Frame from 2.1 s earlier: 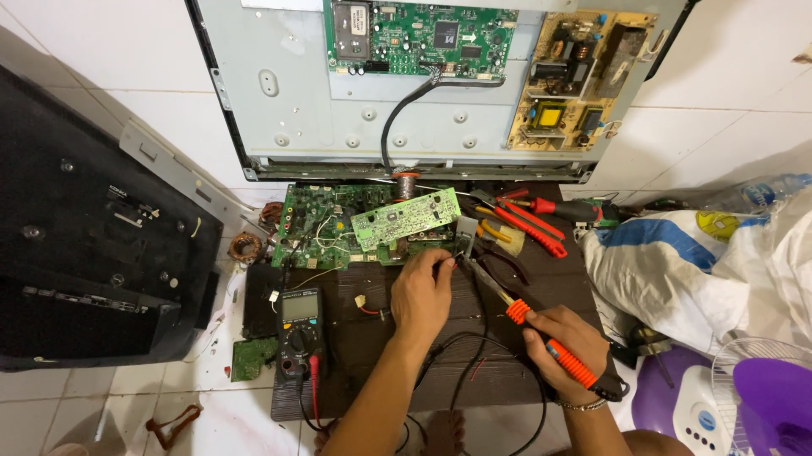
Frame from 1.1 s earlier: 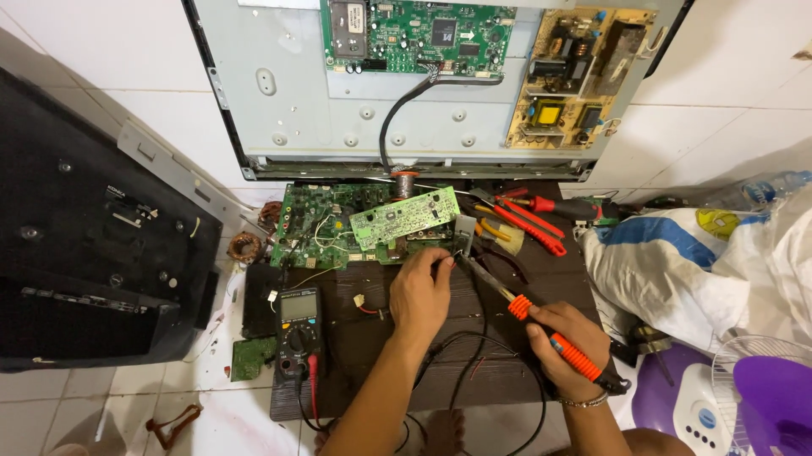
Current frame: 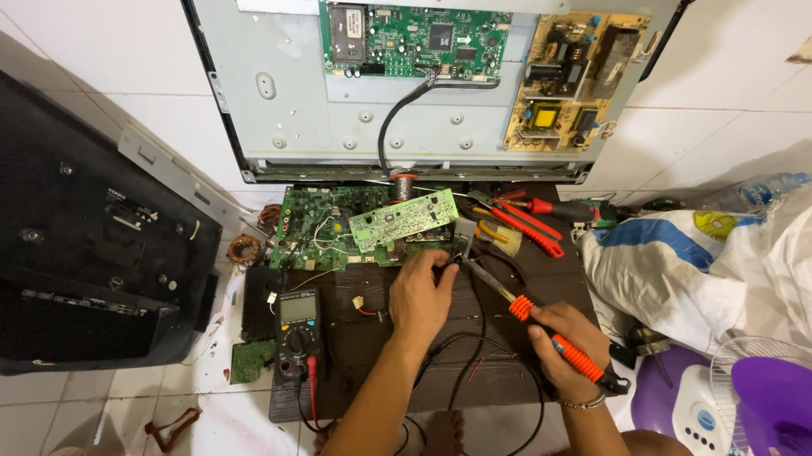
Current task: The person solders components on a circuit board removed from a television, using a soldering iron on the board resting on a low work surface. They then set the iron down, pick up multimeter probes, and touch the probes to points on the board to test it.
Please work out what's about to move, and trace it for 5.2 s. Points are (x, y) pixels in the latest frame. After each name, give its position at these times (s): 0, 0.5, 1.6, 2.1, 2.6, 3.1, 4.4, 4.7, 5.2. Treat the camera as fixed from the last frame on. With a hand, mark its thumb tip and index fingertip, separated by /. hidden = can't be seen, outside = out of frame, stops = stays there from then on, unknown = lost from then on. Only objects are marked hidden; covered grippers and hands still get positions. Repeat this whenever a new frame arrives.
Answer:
orange-handled soldering iron: (540, 326) (541, 326) (538, 326) (539, 329) (690, 332) (631, 324) hidden hidden hidden
yellow-handled cutting pliers: (488, 231) (488, 231) (488, 231) (488, 231) (488, 231) (488, 231) (488, 231) (488, 231) (498, 208)
right hand: (531, 327)/(534, 317) (531, 327)/(535, 315) (527, 327)/(532, 316) (526, 331)/(530, 318) (687, 330)/(697, 321) (631, 316)/(631, 324) (548, 244)/(552, 232) (507, 245)/(506, 230) (501, 212)/(501, 209)

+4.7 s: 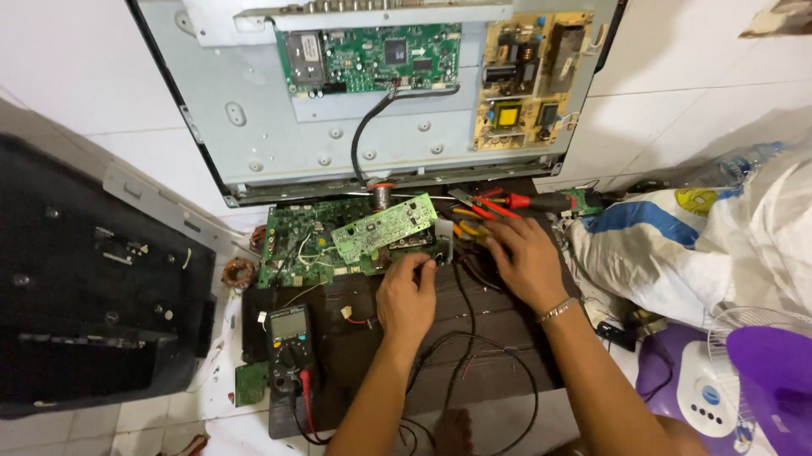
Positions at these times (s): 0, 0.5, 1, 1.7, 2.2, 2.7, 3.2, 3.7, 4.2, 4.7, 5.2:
yellow-handled cutting pliers: (469, 225) (476, 206) (473, 217) (442, 255) (439, 265) (429, 272) (432, 273) (438, 266) (432, 260) (488, 221) (449, 255)
power socket with grey bracket and black cord: (443, 242) (433, 237) (407, 229) (400, 226) (396, 224) (398, 224) (403, 224) (404, 224) (400, 223) (399, 224) (415, 229)
left hand: (431, 264)/(428, 261) (423, 260)/(421, 257) (404, 253)/(406, 251) (402, 253)/(402, 251) (399, 251)/(398, 249) (403, 251)/(401, 248) (407, 251)/(404, 248) (406, 251)/(405, 248) (407, 251)/(405, 250) (405, 251)/(405, 250) (415, 255)/(412, 253)
right hand: (488, 240)/(486, 226) (479, 209)/(479, 206) (492, 214)/(490, 233) (434, 273)/(442, 262) (437, 267)/(433, 266) (421, 265)/(421, 291) (435, 261)/(438, 287) (445, 250)/(454, 277) (430, 261)/(441, 287) (493, 222)/(479, 232) (437, 257)/(435, 271)

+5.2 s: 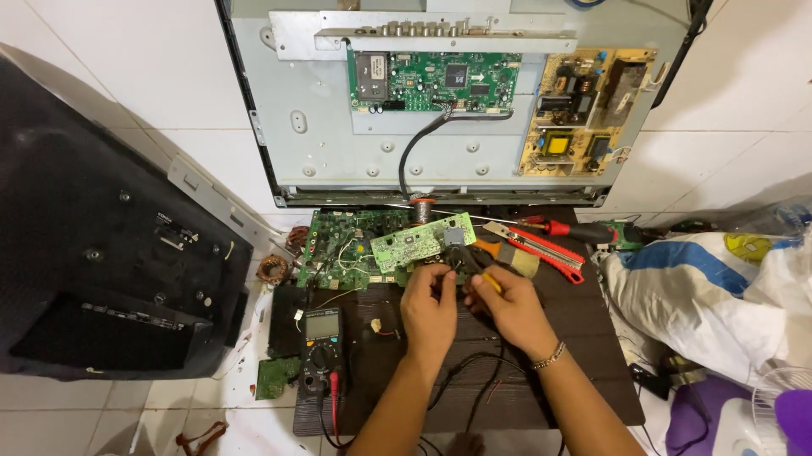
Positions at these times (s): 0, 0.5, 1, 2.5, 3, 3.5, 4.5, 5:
yellow-handled cutting pliers: (485, 276) (491, 264) (479, 270) (474, 267) (479, 269) (479, 268) (489, 267) (504, 258)
left hand: (451, 273)/(449, 271) (452, 275)/(449, 272) (453, 288)/(451, 277) (441, 279)/(432, 276) (442, 278)/(433, 277) (441, 280)/(429, 265) (456, 279)/(449, 265) (461, 280)/(453, 278)
right hand: (472, 277)/(469, 291) (469, 278)/(479, 279) (470, 284)/(477, 279) (474, 284)/(479, 276) (474, 282)/(483, 276) (470, 279)/(480, 276) (476, 273)/(486, 275) (497, 261)/(489, 271)

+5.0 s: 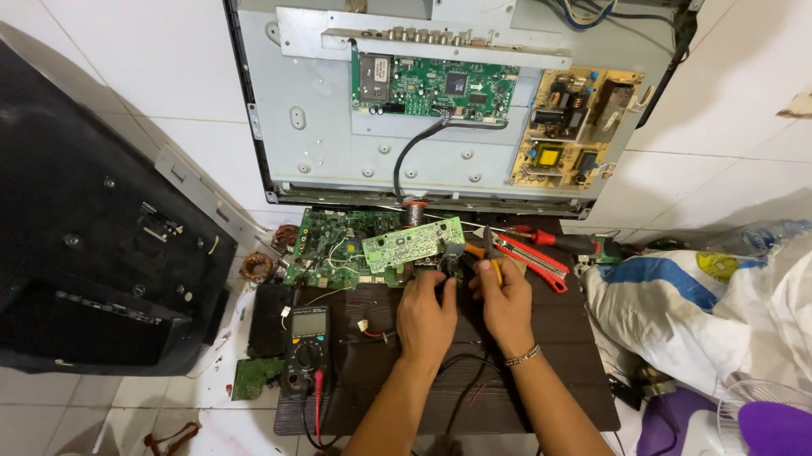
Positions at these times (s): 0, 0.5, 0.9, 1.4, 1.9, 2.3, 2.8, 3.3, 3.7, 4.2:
yellow-handled cutting pliers: (492, 262) (471, 278) (464, 285) (464, 286) (490, 262) (500, 259) (506, 259) (498, 252) (503, 261) (503, 261)
red utility knife: (528, 257) (528, 257) (528, 257) (528, 257) (528, 257) (528, 257) (528, 257) (528, 257) (526, 251) (532, 241)
power socket with grey bracket and black cord: (452, 258) (429, 244) (426, 245) (425, 247) (459, 256) (465, 262) (454, 258) (460, 260) (464, 261) (457, 254)
left hand: (450, 281)/(442, 279) (427, 273)/(429, 270) (427, 271)/(427, 269) (427, 272)/(428, 269) (448, 281)/(450, 283) (458, 284)/(459, 283) (455, 283)/(449, 282) (456, 284)/(450, 278) (458, 286)/(453, 285) (450, 281)/(446, 280)
right hand: (485, 264)/(477, 274) (464, 280)/(466, 284) (458, 286)/(459, 290) (459, 287)/(458, 300) (476, 275)/(479, 272) (482, 270)/(492, 267) (496, 266)/(505, 263) (489, 264)/(497, 255) (533, 267)/(543, 255) (526, 262)/(539, 249)

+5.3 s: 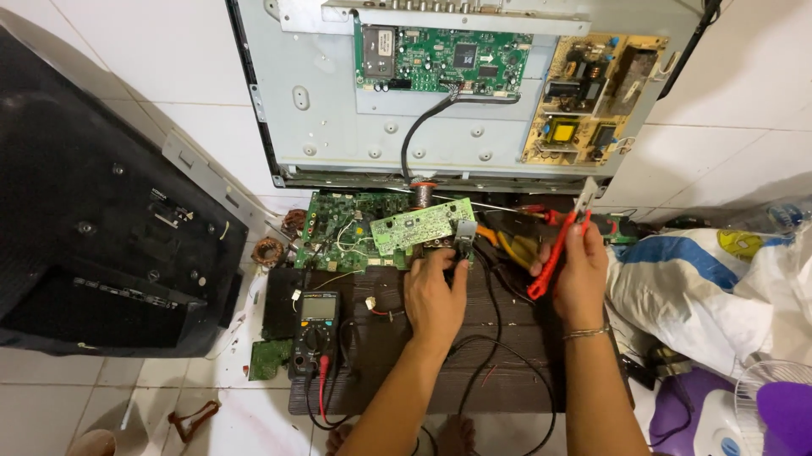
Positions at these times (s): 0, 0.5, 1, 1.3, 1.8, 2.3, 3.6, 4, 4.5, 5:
red utility knife: (563, 238) (529, 242) (546, 262) (543, 275) (544, 278) (544, 280) (543, 280) stops
power socket with grey bracket and black cord: (464, 239) (471, 244) (481, 253) stops
left hand: (466, 263)/(452, 256) (469, 264)/(461, 256) (476, 270)/(471, 262) stops
right hand: (578, 227)/(564, 222) (521, 246)/(519, 214) (507, 257)/(501, 249) (498, 261)/(501, 258) (496, 266)/(504, 267) stops

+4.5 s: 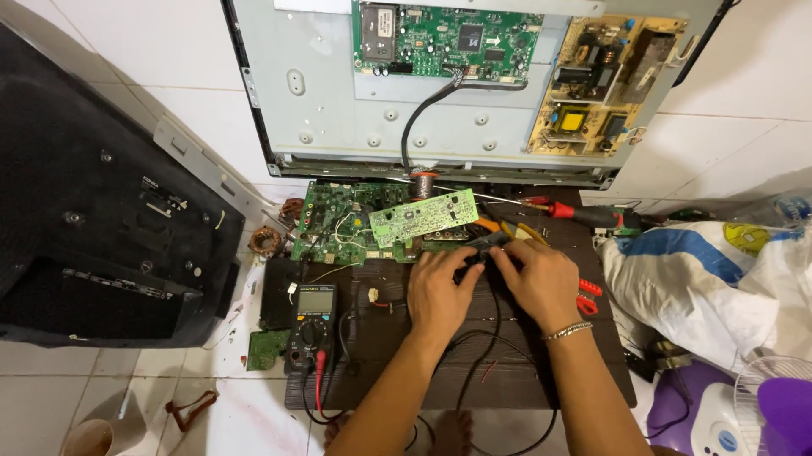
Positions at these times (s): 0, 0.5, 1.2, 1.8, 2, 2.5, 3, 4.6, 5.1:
black digital multimeter: (313, 326) (313, 326) (313, 326) (308, 319) (313, 322) (317, 321) (310, 322) (318, 316) (330, 320)
red multimeter probe lead: (318, 381) (318, 381) (318, 381) (318, 381) (318, 381) (318, 381) (318, 381) (318, 395) (355, 391)
left hand: (479, 266)/(475, 253) (477, 266)/(472, 253) (480, 267)/(475, 252) (294, 319)/(280, 291) (301, 318)/(284, 294) (300, 311)/(290, 290) (287, 359)/(270, 344) (368, 420)/(371, 452) (418, 411)/(429, 421)
right hand: (497, 255)/(507, 257) (497, 254)/(508, 256) (519, 234)/(537, 236) (513, 234)/(529, 236) (516, 237)/(530, 237) stops

